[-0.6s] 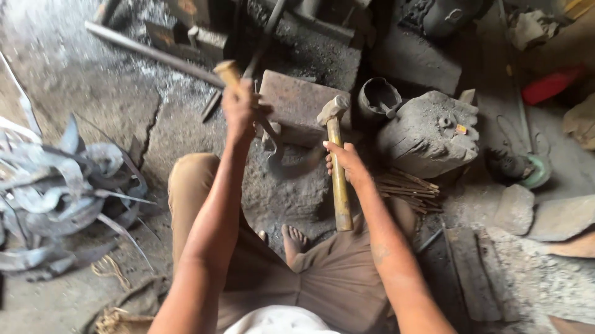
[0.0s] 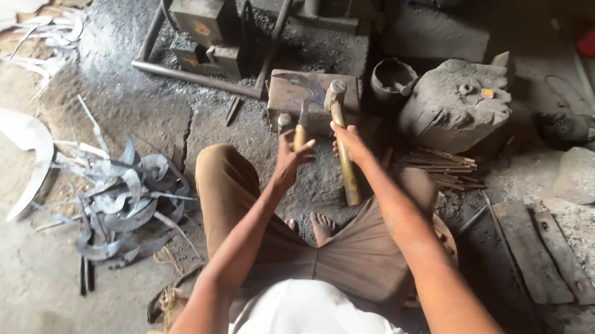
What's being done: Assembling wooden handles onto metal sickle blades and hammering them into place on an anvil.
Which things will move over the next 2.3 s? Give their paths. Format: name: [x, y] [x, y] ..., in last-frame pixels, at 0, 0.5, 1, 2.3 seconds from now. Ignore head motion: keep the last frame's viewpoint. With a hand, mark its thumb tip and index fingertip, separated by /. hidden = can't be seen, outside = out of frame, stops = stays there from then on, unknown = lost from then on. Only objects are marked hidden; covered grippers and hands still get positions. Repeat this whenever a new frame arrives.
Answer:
sickle with wooden handle: [304, 108] [311, 123] [316, 131] [316, 128]
hammer with yellowish wooden handle: [342, 137] [347, 141] [348, 100] [347, 123]
left hand: [312, 142]/[296, 130] [311, 143]/[314, 150] [313, 151]/[320, 162] [312, 140]/[313, 154]
right hand: [332, 122]/[338, 134] [337, 122]/[345, 136] [325, 100]/[333, 111] [341, 100]/[347, 117]

